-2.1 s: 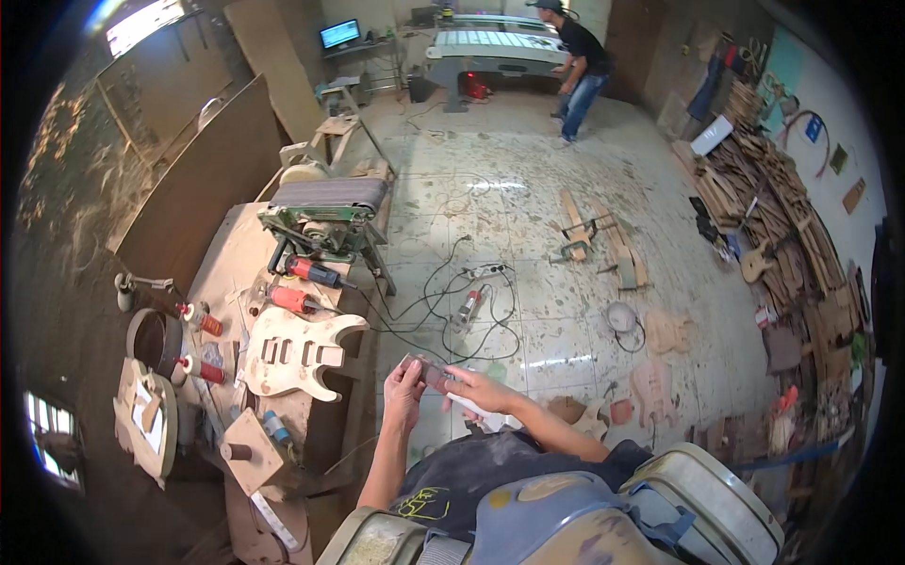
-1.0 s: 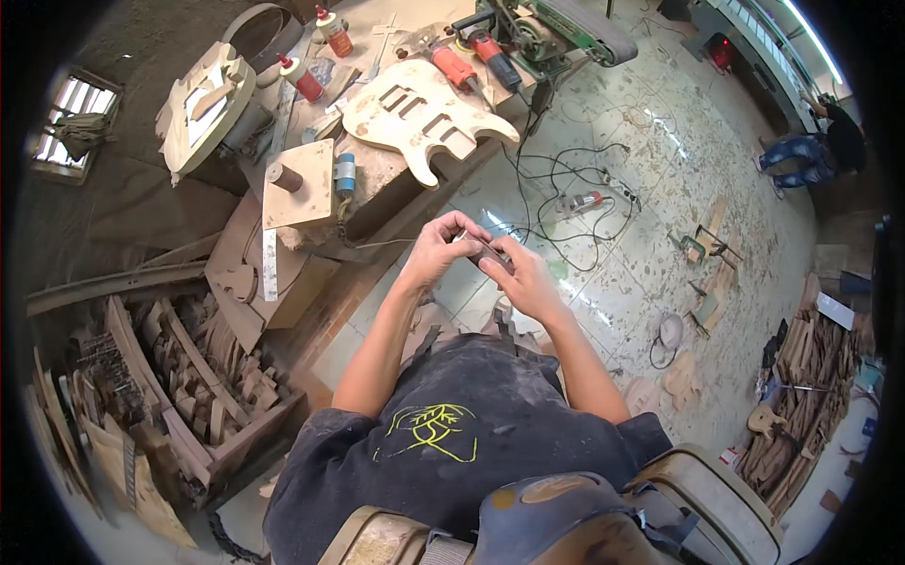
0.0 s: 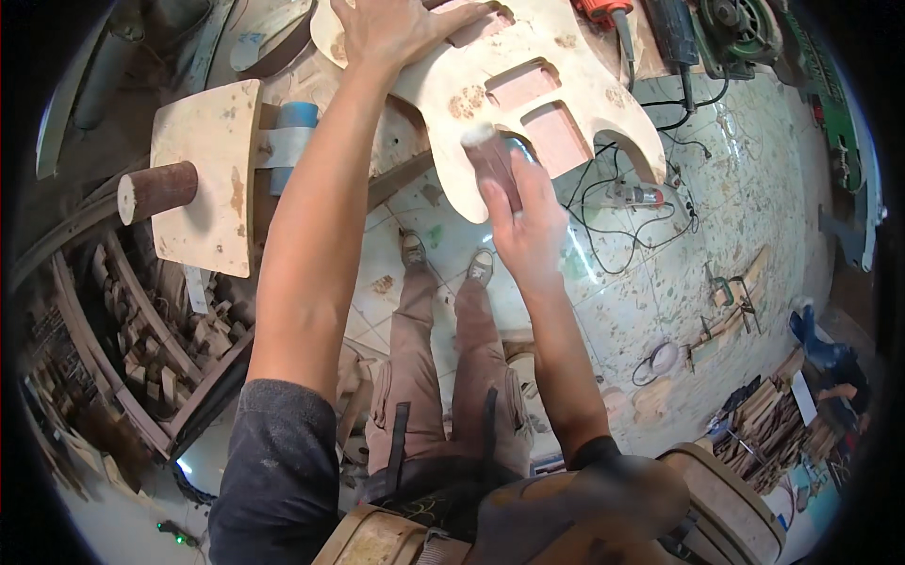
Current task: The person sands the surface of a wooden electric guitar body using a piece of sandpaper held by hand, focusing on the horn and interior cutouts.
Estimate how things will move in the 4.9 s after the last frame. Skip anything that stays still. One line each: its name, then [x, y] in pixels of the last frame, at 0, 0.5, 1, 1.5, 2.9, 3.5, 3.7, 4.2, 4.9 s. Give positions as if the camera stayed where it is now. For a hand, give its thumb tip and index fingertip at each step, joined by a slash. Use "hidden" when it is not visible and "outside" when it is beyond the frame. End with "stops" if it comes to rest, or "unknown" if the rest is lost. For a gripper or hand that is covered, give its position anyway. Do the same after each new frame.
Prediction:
sandpaper-wrapped white tube: [495, 172] [496, 186] [496, 185] [497, 189] [509, 211] [515, 220] [537, 225] [492, 187] [497, 161]
right hand: [484, 183]/[513, 153] [483, 186]/[509, 156] [484, 189]/[511, 158] [489, 188]/[508, 158] [500, 222]/[515, 186] [509, 238]/[521, 210] [524, 241]/[545, 216] [486, 191]/[509, 165] [481, 154]/[516, 132]

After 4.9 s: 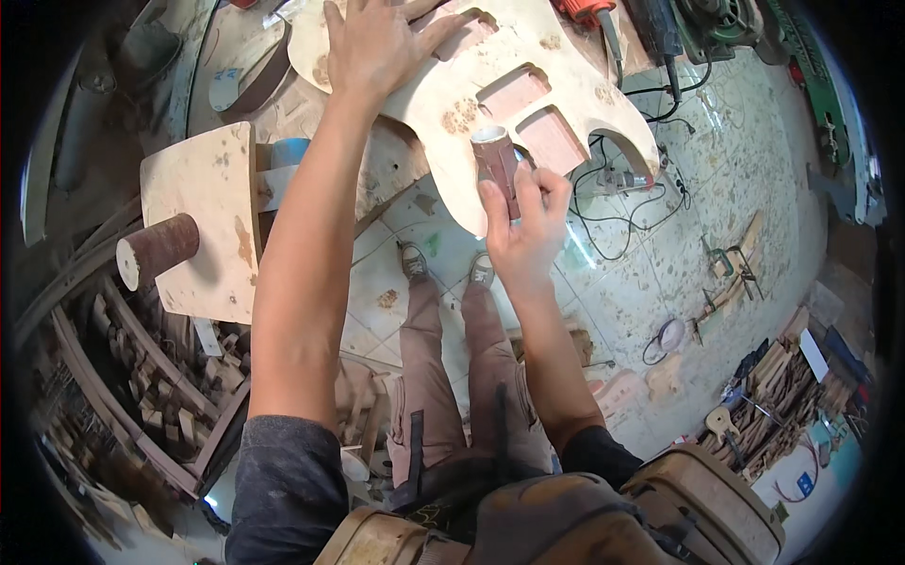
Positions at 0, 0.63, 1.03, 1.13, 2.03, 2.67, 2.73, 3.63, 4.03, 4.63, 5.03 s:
sandpaper-wrapped white tube: [499, 172] [498, 156] [499, 140] [503, 168] [485, 128] [499, 162] [499, 153] [550, 202] [507, 157] [494, 123] [508, 159]
left hand: [459, 22]/outside [457, 20]/outside [457, 12]/outside [456, 13]/outside [455, 15]/outside [456, 17]/[436, 1] [462, 13]/outside [461, 15]/[437, 7] [459, 16]/outside [457, 15]/[433, 6] [459, 14]/[433, 5]
right hand: [482, 166]/[515, 141] [488, 167]/[516, 144] [487, 162]/[517, 139] [489, 168]/[518, 145] [484, 153]/[509, 126] [491, 173]/[517, 149] [491, 162]/[518, 137] [535, 221]/[566, 197] [498, 172]/[528, 151] [485, 145]/[517, 133] [499, 171]/[526, 154]

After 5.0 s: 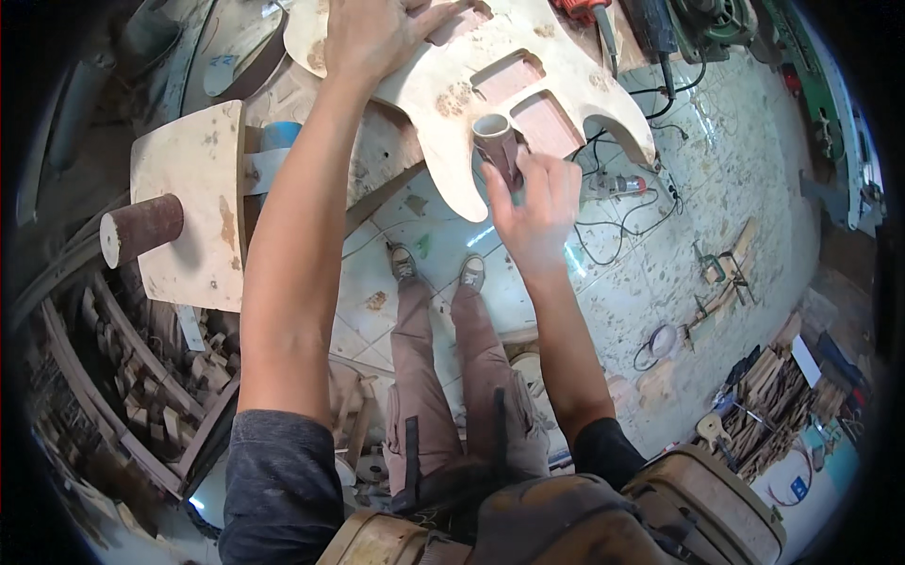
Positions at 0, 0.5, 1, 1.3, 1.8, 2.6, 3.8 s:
sandpaper-wrapped white tube: [499, 154] [490, 111] [508, 192] [550, 329] [547, 384] [504, 437] [646, 356]
left hand: [454, 10]/[428, 2] [453, 10]/[432, 4] [455, 10]/[430, 3] [461, 38]/outside [484, 184]/[477, 164] [482, 167]/[495, 121] [446, 269]/[421, 243]
right hand: [490, 166]/[517, 148] [479, 140]/[509, 118] [506, 210]/[530, 197] [545, 324]/[559, 320] [548, 372]/[552, 380] [508, 430]/[511, 438] [649, 346]/[649, 347]

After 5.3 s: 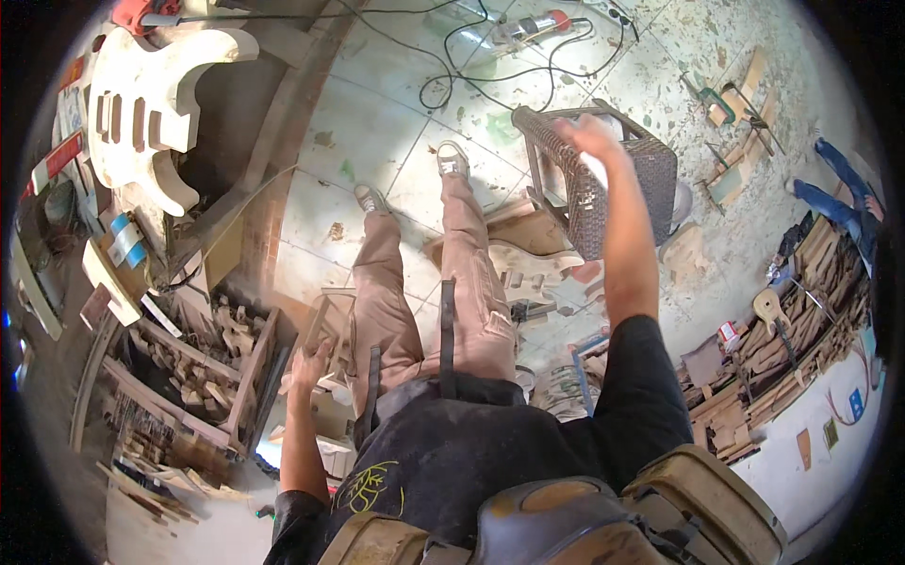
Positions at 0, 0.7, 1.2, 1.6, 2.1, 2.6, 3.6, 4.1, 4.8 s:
sandpaper-wrapped white tube: [585, 155] [514, 204] [467, 239] [430, 267] [349, 67] outside [259, 162] [276, 214] [232, 131]
pale wooden guitar body with two horns: [144, 116] [144, 116] [144, 116] [144, 116] [161, 98] [191, 94] [147, 132] stops
dark brown woven plastic stool: [605, 179] [568, 170] [516, 188] [452, 201] [356, 185] stops
left hand: [329, 338]/[328, 344] [312, 329]/[314, 336] [271, 344]/[274, 343] [228, 293]/[218, 267] [131, 98]/[110, 108] [145, 100]/[116, 122] [193, 186]/[198, 155] [238, 226]/[220, 186] [116, 170]/[104, 163]
right hand: [562, 130]/[576, 140] [498, 198]/[515, 197] [461, 234]/[470, 229] [411, 242]/[430, 238] [340, 29]/[355, 22] outside [246, 165]/[250, 145] [285, 244]/[268, 159] [237, 147]/[230, 118]

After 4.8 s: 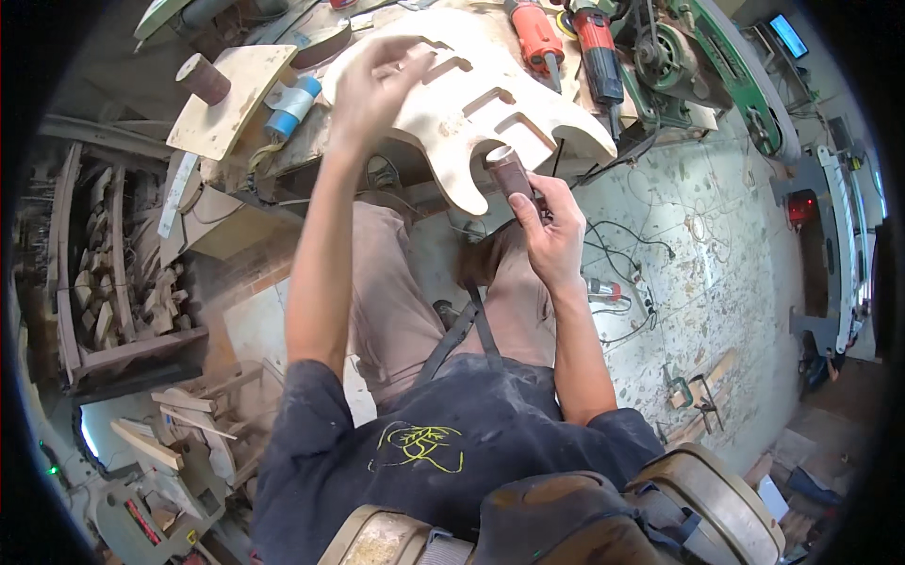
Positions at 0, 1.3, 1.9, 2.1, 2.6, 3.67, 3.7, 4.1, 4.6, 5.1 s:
sandpaper-wrapped white tube: [516, 188] [482, 166] [477, 147] [482, 155] [482, 153] [480, 152] [485, 169] [486, 147] [485, 149] [491, 154]
left hand: [428, 70]/[407, 48] [430, 48]/[390, 22] [435, 53]/[393, 27] [431, 50]/[393, 23] [436, 47]/[396, 22] [433, 52]/[393, 22] [435, 53]/[394, 22] [432, 50]/[395, 21] stops
right hand: [508, 200]/[521, 180] [483, 184]/[495, 154] [478, 176]/[495, 151] [478, 174]/[493, 147] [481, 172]/[497, 145] [478, 174]/[494, 146] [480, 183]/[495, 155] [481, 175]/[501, 150] stops

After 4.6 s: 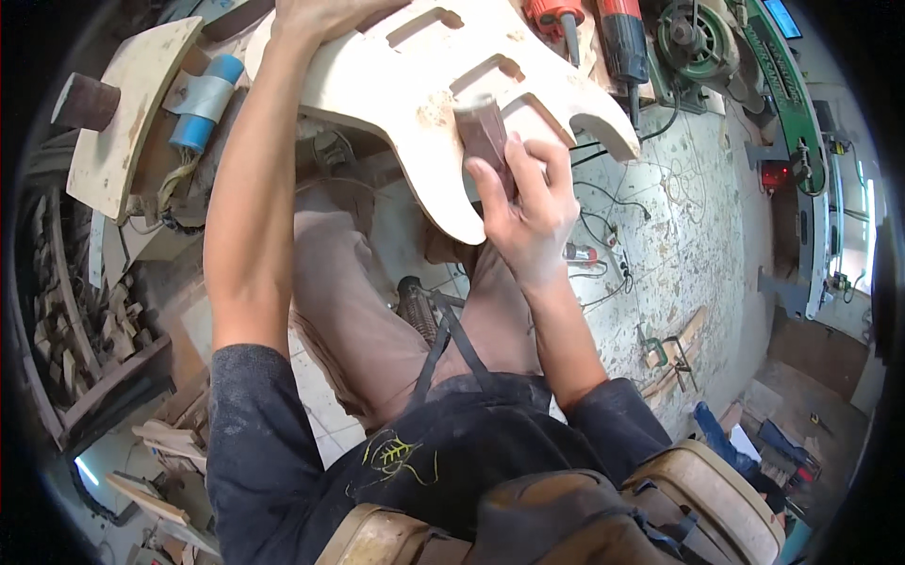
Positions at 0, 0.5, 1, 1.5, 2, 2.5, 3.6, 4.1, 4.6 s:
sandpaper-wrapped white tube: [485, 141] [491, 146] [490, 177] [482, 152] [495, 125] [514, 131] [501, 196] [491, 141] [507, 199]
right hand: [481, 172]/[511, 143] [481, 177]/[510, 150] [482, 198]/[514, 169] [481, 181]/[508, 156] [489, 141]/[515, 121] [497, 152]/[526, 133] [495, 208]/[525, 185] [480, 164]/[514, 139] [495, 211]/[525, 188]

